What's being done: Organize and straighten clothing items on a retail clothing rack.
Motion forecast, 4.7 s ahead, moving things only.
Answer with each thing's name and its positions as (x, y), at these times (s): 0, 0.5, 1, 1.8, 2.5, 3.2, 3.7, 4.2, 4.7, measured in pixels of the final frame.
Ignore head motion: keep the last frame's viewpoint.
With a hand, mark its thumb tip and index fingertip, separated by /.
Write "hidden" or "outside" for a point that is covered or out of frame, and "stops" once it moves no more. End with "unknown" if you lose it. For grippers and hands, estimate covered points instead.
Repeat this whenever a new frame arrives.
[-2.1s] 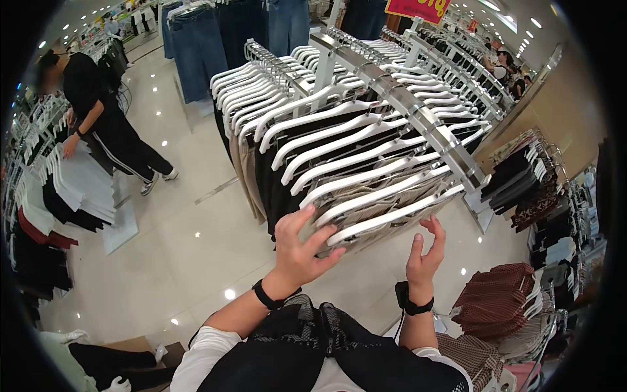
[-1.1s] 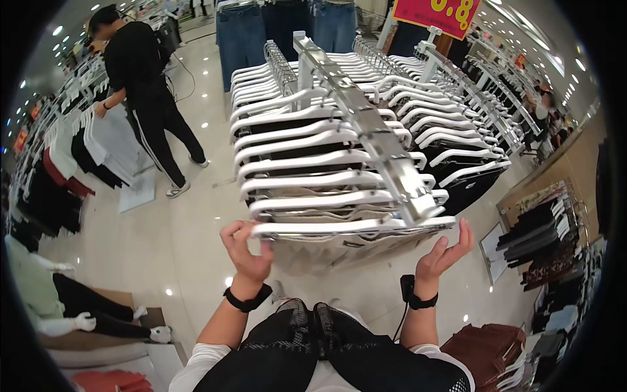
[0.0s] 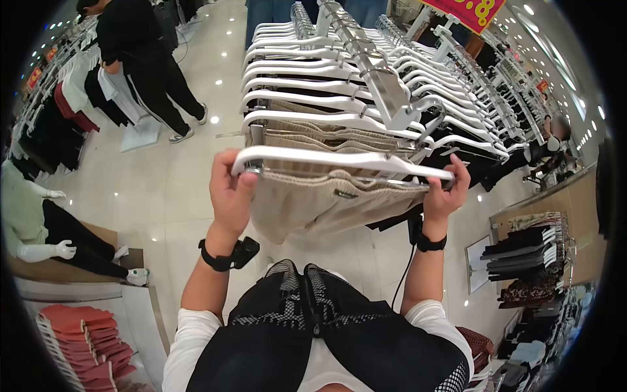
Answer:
beige trousers on white clip hanger: (338, 201) (326, 217) (284, 261) (338, 230) (324, 197) (319, 193) (317, 193) (320, 193) (331, 198)
left hand: (250, 176)/(245, 154) (269, 210)/(270, 188) (270, 212)/(278, 205) (279, 223)/(280, 208) (268, 233)/(266, 229) (245, 230)/(245, 226) (234, 214)/(240, 211) (241, 218)/(247, 214) (304, 169)/(316, 146)
right hand: (423, 171)/(454, 155) (399, 218)/(439, 203) (358, 319)/(403, 306) (438, 218)/(471, 206) (400, 155)/(427, 138) (417, 175)/(430, 163) (434, 183)/(428, 176) (440, 170)/(425, 170) (432, 161)/(425, 157)

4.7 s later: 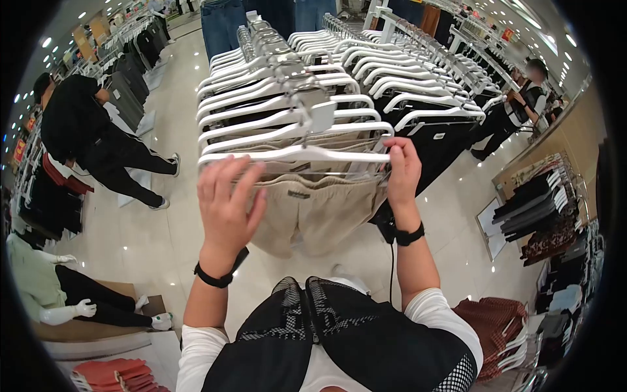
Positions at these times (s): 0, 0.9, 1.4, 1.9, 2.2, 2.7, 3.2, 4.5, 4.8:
beige trousers on white clip hanger: (306, 208) (310, 221) (322, 203) (329, 204) (316, 211) (305, 207) stops
beige trousers on white clip hanger: (304, 169) (301, 168) (307, 167) (376, 177) (412, 210) (451, 221) (458, 233) (419, 185) (414, 211)
left hand: (259, 189)/(260, 166) (289, 188)/(266, 178) (289, 181)/(270, 166) (288, 175)/(274, 160) (287, 172)/(273, 159) (358, 236)/(370, 229) (425, 232)/(419, 212) (386, 242)/(399, 239) (393, 256)/(407, 255)
right hand: (393, 145)/(385, 143) (356, 137)/(359, 108) (378, 138)/(390, 109) (430, 157)/(447, 134) (475, 183)/(492, 171) (515, 204)/(528, 196) (544, 217)/(556, 205) (558, 130)/(566, 123) (525, 144)/(532, 135)

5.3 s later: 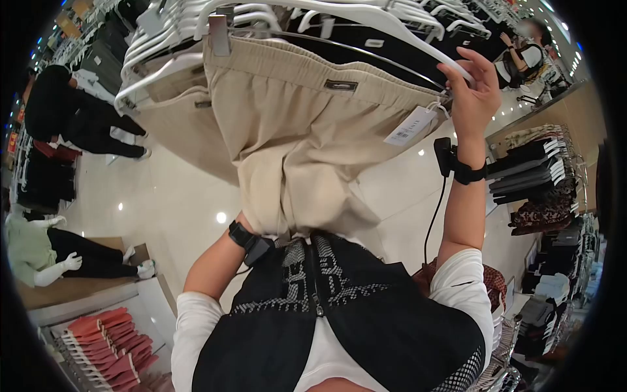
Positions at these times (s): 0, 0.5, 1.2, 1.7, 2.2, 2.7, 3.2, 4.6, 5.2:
beige trousers on white clip hanger: (309, 142) (256, 166) (217, 200) (228, 184) (276, 186) (318, 175) (298, 176) (358, 92) (365, 94)
left hand: (307, 205)/(312, 172) (259, 205)/(261, 165) (236, 210)/(245, 185) (233, 198)/(244, 172) (275, 178)/(283, 152) (301, 193)/(304, 172) (292, 192)/(299, 177) (287, 155)/(305, 157) (293, 151)/(315, 158)
right hand: (438, 64)/(456, 48) (394, 129)/(419, 111) (318, 203)/(352, 187) (297, 225)/(318, 211) (354, 224)/(373, 205) (395, 211)/(403, 199) (382, 208)/(390, 191) (522, 53)/(536, 54) (498, 60)/(515, 59)

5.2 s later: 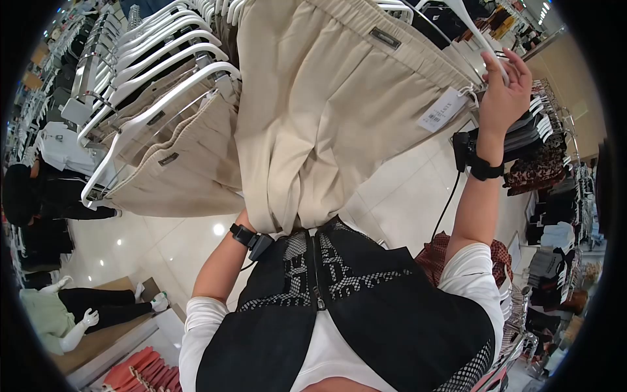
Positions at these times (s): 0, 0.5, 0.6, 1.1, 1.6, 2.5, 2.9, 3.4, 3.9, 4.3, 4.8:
beige trousers on white clip hanger: (186, 174) (186, 174) (186, 174) (186, 174) (186, 174) (170, 186) (170, 187) (171, 180) (168, 157) (165, 161) (181, 163)
beige trousers on white clip hanger: (333, 113) (339, 137) (341, 135) (354, 134) (355, 134) (269, 122) (169, 104) (169, 102) (159, 98) (166, 109) (166, 109)
left hand: (270, 179)/(294, 180) (276, 172)/(297, 171) (277, 172)/(297, 172) (277, 184)/(276, 175) (207, 99)/(199, 69) (209, 113)/(200, 96) (210, 116)/(200, 108) (207, 116)/(198, 104) (202, 88)/(194, 80) (200, 99)/(193, 88) (209, 116)/(217, 95)
right hand: (483, 52)/(503, 47) (462, 102)/(484, 91) (463, 101)/(484, 90) (474, 99)/(494, 92) (446, 99)/(466, 87) (273, 51)/(288, 20) (192, 65)/(199, 37) (185, 75)/(180, 49) (204, 52)/(199, 38) (259, 85)/(253, 58) (357, 119)/(352, 112)

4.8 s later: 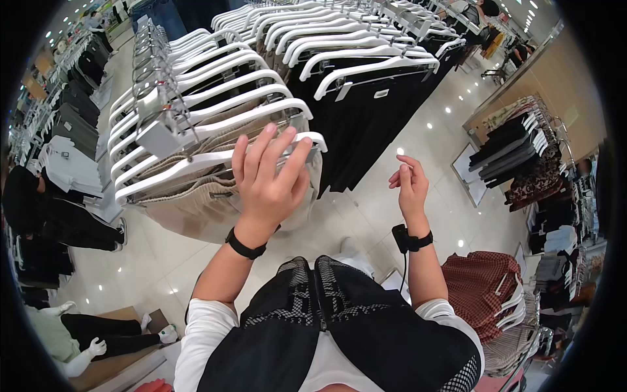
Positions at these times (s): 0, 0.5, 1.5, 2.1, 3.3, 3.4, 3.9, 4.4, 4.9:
black trousers on white clip hanger: (372, 116) (372, 116) (378, 116) (390, 129) (387, 108) (386, 107) (369, 116) (384, 130) (400, 114)
left hand: (290, 163)/(306, 144) (367, 173)/(377, 164) (325, 137)/(318, 131) (329, 138)/(317, 137) (378, 153)/(368, 149) (371, 150)/(362, 144) (360, 134)/(361, 131) (355, 147)/(348, 140) (367, 132)/(356, 131)
right hand: (403, 164)/(396, 157) (423, 139)/(418, 132) (417, 104)/(413, 91) (427, 116)/(411, 105) (410, 94)/(408, 91) (409, 89)/(405, 84) (400, 88)/(395, 83) (405, 92)/(401, 90) (412, 90)/(404, 80)

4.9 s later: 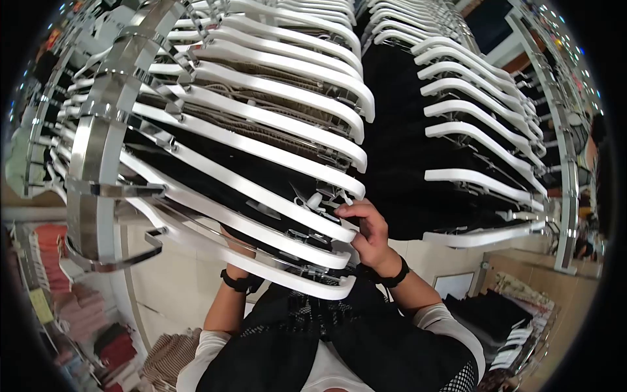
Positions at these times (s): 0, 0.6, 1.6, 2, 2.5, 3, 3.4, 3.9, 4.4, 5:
black trousers on white clip hanger: (250, 255) (245, 271) (210, 268) (206, 269) (199, 265) (202, 264) (204, 262) (203, 264) (199, 260) hidden
left hand: (246, 222)/(238, 211) (269, 318)/(258, 300) (367, 268)/(324, 193) (363, 261)/(337, 172) (356, 258)/(332, 176) (355, 252)/(335, 174) (349, 249)/(337, 171) stops
right hand: (349, 232)/(341, 213) (343, 238)/(331, 213) (358, 216)/(357, 176) (350, 216)/(338, 174) (346, 183)/(338, 138) (337, 171)/(327, 142) (342, 152)/(335, 117) (338, 138)/(329, 117) (327, 155)/(323, 132) (335, 166)/(333, 139)

